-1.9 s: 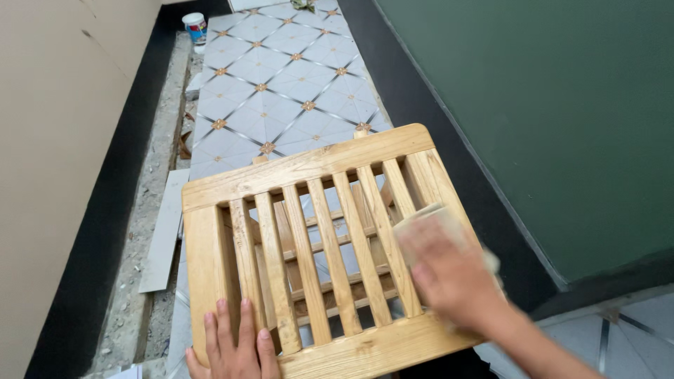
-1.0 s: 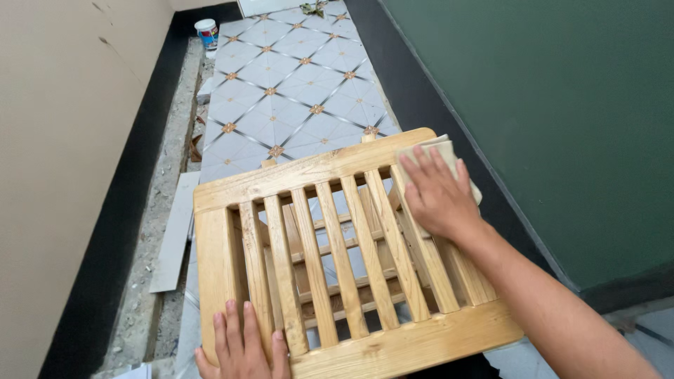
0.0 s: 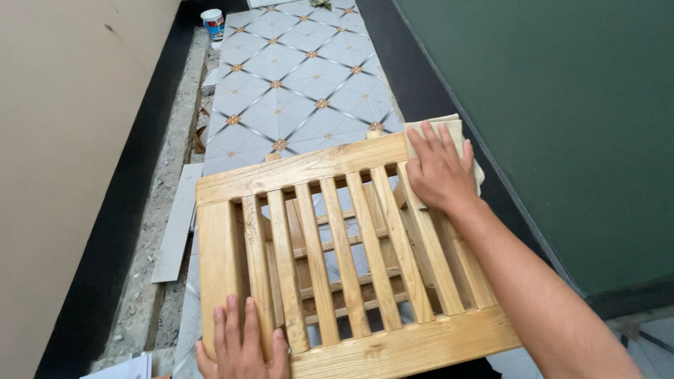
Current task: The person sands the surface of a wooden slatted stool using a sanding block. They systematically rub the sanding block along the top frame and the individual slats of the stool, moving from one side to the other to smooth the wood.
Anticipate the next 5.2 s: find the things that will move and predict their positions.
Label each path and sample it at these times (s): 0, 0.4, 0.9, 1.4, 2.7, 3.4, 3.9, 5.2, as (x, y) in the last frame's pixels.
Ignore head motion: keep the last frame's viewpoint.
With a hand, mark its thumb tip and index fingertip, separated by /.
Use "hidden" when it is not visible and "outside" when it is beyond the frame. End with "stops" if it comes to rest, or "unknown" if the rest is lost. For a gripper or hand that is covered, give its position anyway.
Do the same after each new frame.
folded beige sanding cloth: (442, 158) (302, 181) (233, 287) (319, 348) (306, 257) (363, 215) (220, 246) (223, 223)
left hand: (276, 333)/(248, 301) (284, 334)/(255, 302) (225, 371)/(210, 355) (223, 354)/(222, 335) (210, 343)/(199, 320) (233, 341)/(203, 320) (238, 338)/(187, 322) (213, 371)/(183, 355)
right hand: (416, 160)/(413, 128) (274, 198)/(269, 166) (209, 333)/(186, 298) outside/(271, 374) (281, 289)/(266, 250) (333, 233)/(327, 194) (188, 287)/(174, 257) (198, 258)/(185, 221)

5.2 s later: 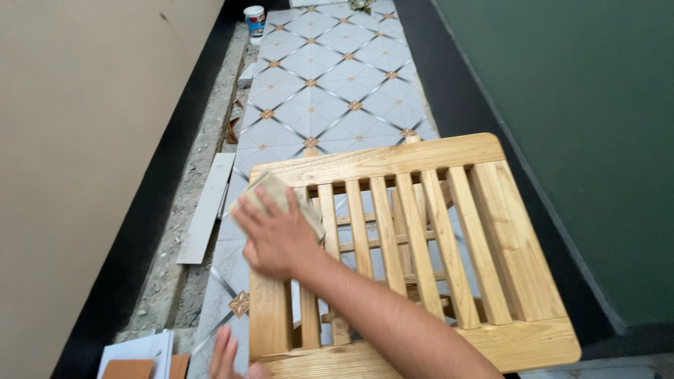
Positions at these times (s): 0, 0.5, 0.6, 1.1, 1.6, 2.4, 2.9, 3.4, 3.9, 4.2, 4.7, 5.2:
folded beige sanding cloth: (274, 210) (303, 354) (320, 362) (550, 303) (344, 295) (545, 246) (318, 227) (422, 180) (511, 163) (390, 157) (280, 248) (310, 361)
left hand: (256, 356)/(228, 337) (234, 343)/(224, 321) (246, 341)/(237, 320) (303, 325)/(273, 298) (263, 340)/(240, 315) (309, 329)/(289, 299) (296, 334)/(272, 306) (297, 334)/(269, 303) (305, 334)/(278, 305) (307, 336)/(279, 306) (274, 346)/(248, 324) (237, 335)/(220, 313)
right hand: (249, 241)/(237, 204) outside outside/(286, 364) (510, 322)/(507, 275) (322, 343)/(302, 297) (516, 255)/(509, 214) (292, 265)/(277, 223) (386, 189)/(379, 153) (483, 159)/(482, 127) (360, 168)/(355, 134) (252, 291)/(235, 254) (295, 378)/(277, 367)

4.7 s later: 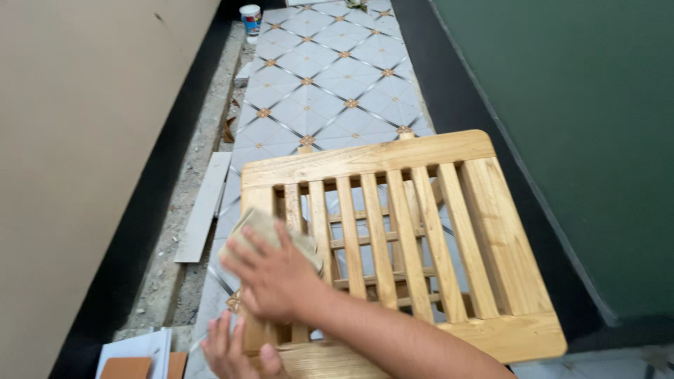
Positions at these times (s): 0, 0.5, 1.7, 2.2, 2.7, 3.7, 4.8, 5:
folded beige sanding cloth: (269, 246) (302, 357) (354, 331) (361, 303) (400, 163) (420, 210) (487, 200) (479, 153)
left hand: (264, 343)/(239, 322) (228, 333)/(211, 312) (261, 341)/(250, 314) (296, 328)/(256, 304) (314, 332)/(259, 304) stops
right hand: (242, 289)/(224, 253) (288, 375)/(269, 363) outside/(305, 357) (349, 352)/(316, 321) (370, 177)/(359, 148) (394, 237)/(373, 207) (458, 221)/(443, 186) (450, 155)/(445, 126)

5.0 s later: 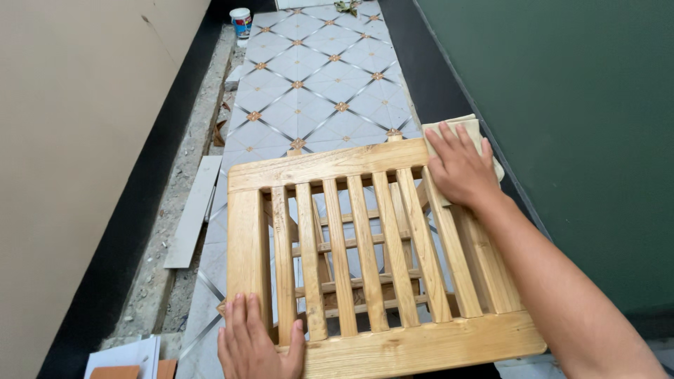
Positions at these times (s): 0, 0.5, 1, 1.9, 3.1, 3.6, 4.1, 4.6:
folded beige sanding cloth: (461, 156) (504, 311) (469, 154) (499, 319) (440, 344) (378, 180) (360, 222) (373, 314)
left hand: (296, 325)/(248, 296) (294, 326)/(249, 300) (295, 326)/(248, 298) (294, 327)/(248, 299) (295, 329)/(250, 299) (291, 323)/(256, 297) (284, 320)/(256, 297) (282, 320)/(257, 297)
right hand: (434, 157)/(430, 129) (478, 341)/(464, 299) (442, 156)/(443, 127) (471, 350)/(459, 309) (407, 370)/(392, 341) (353, 198)/(342, 170) (331, 245)/(320, 208) (348, 354)/(327, 317)

